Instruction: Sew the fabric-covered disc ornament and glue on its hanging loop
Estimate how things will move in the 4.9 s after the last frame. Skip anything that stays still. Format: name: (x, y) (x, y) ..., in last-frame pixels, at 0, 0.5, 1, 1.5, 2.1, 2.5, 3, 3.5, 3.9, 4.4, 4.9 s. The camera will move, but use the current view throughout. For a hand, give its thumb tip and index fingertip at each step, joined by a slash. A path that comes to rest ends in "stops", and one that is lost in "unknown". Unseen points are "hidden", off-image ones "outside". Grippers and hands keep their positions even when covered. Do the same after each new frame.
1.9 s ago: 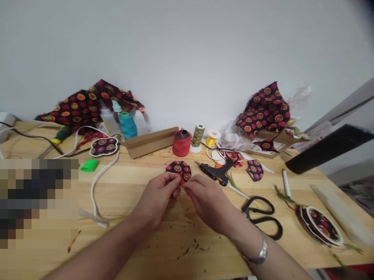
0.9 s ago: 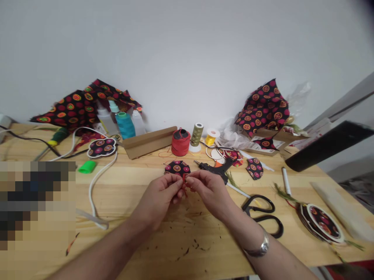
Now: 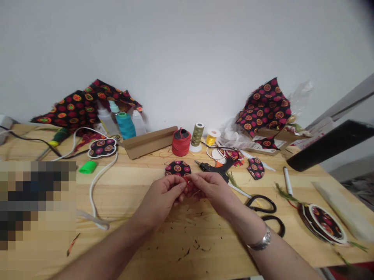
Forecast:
left hand: (188, 182)/(187, 192) (188, 182)/(187, 189) (191, 183)/(189, 191) (190, 186)/(189, 193) (188, 185)/(188, 192) (189, 183)/(189, 191) (190, 185)/(188, 191) (191, 187)/(187, 190) (189, 185)/(188, 189) (192, 189)/(191, 191) (192, 191)/(188, 193)
right hand: (190, 176)/(184, 187) (189, 186)/(184, 185) (189, 181)/(181, 186) (187, 184)/(187, 185) (189, 184)/(184, 184) (188, 179)/(190, 181) stops

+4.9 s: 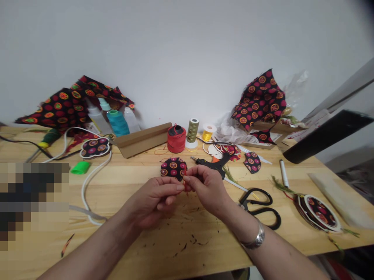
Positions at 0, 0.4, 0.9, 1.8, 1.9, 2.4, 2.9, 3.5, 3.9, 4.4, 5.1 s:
short red cord: (186, 184) (185, 180) (185, 180) (185, 181) (185, 181) (184, 179) (183, 179) (182, 180) (181, 177) (181, 179) (177, 181)
left hand: (186, 188)/(183, 190) (187, 186)/(185, 190) (184, 187)/(188, 187) (183, 188)/(191, 189) (183, 185)/(188, 185) (180, 184)/(187, 182) (184, 184)/(189, 182) (183, 183)/(186, 184) (181, 178)/(181, 183) (179, 177)/(180, 180) (178, 176)/(177, 180)
right hand: (185, 177)/(186, 179) (186, 176)/(186, 178) (185, 177)/(186, 178) (187, 176)/(186, 178) (187, 176)/(186, 178) (185, 177)/(186, 180) (186, 179)/(185, 182) (185, 178)/(182, 180) (186, 177)/(180, 179) (186, 177)/(186, 182) (182, 194)/(179, 195)

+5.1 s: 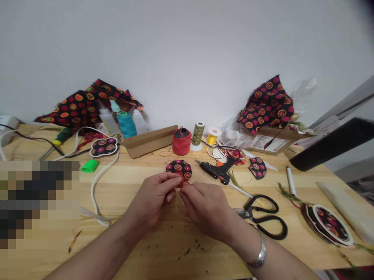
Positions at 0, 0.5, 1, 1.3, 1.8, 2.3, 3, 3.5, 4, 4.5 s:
short red cord: (183, 183) (186, 182) (191, 186) (190, 184) (192, 184) (191, 184) (191, 186) (187, 181) stops
left hand: (184, 178)/(183, 182) (187, 181)/(186, 185) (193, 188)/(190, 197) (191, 188)/(190, 195) (190, 186)/(192, 193) (191, 188)/(191, 197) (193, 189)/(195, 195) (188, 181)/(188, 185) (189, 184)/(193, 188) (188, 186)/(191, 189)
right hand: (187, 196)/(184, 197) (197, 170)/(195, 176) (188, 178)/(192, 183) (191, 174)/(192, 182) (192, 171)/(191, 184) (188, 176)/(191, 186) (189, 176)/(191, 188) (185, 185)/(191, 196) (191, 174)/(183, 188) (184, 189)/(181, 186)

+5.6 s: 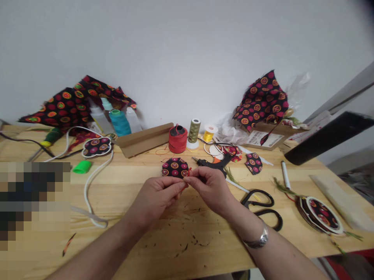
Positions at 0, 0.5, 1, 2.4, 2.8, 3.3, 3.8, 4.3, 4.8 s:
left hand: (187, 183)/(188, 190) (182, 177)/(183, 182) (184, 180)/(185, 189) (185, 181)/(187, 184) (185, 183)/(186, 186) (185, 187)/(192, 190) (185, 190)/(192, 188) (181, 180)/(182, 170) (185, 187)/(193, 178)
right hand: (186, 178)/(186, 184) (183, 182)/(184, 186) (187, 170)/(180, 182) (188, 177)/(188, 184) (190, 178)/(187, 182) (187, 177)/(189, 181) (188, 178)/(189, 181) (190, 177)/(189, 183) (187, 181)/(185, 187)

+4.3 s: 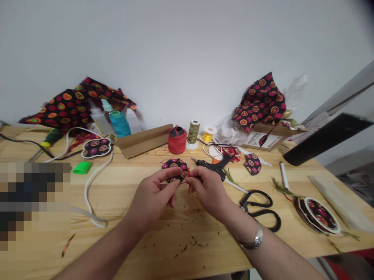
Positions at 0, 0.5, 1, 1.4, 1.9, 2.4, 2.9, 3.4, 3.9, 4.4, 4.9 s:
short red cord: (185, 179) (184, 180) (183, 184) (183, 180) (184, 179) (182, 181) (178, 180) (180, 181) (183, 181) (187, 185) (184, 180)
left hand: (180, 180)/(181, 171) (184, 188)/(192, 179) (183, 186)/(189, 182) (184, 186)/(189, 187) (181, 183)/(186, 185) (182, 178)/(181, 182) (180, 176)/(181, 178) (180, 178)/(179, 177) (186, 185)/(186, 188) (189, 190)/(189, 194) (184, 184)/(184, 189)
right hand: (189, 178)/(189, 184) (186, 181)/(184, 188) (186, 183)/(185, 190) (184, 183)/(184, 190) (188, 174)/(183, 180) (188, 178)/(185, 185) (185, 187)/(182, 185) (182, 198)/(177, 189) (185, 172)/(184, 184) (185, 178)/(188, 182) (188, 169)/(184, 187)

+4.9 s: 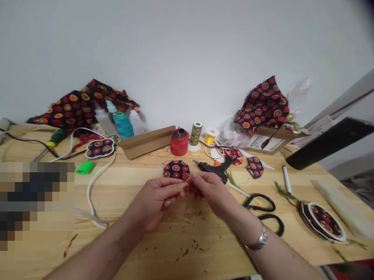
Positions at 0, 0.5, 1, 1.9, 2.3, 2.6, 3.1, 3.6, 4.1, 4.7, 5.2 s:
right hand: (191, 171)/(187, 189) (181, 191)/(184, 196) (181, 191)/(184, 198) (188, 178)/(193, 185) (190, 172)/(189, 184) (186, 180)/(182, 185) (183, 189)/(178, 186) (185, 183)/(182, 187) (182, 188)/(179, 188) (185, 183)/(188, 188) (188, 180)/(191, 187)

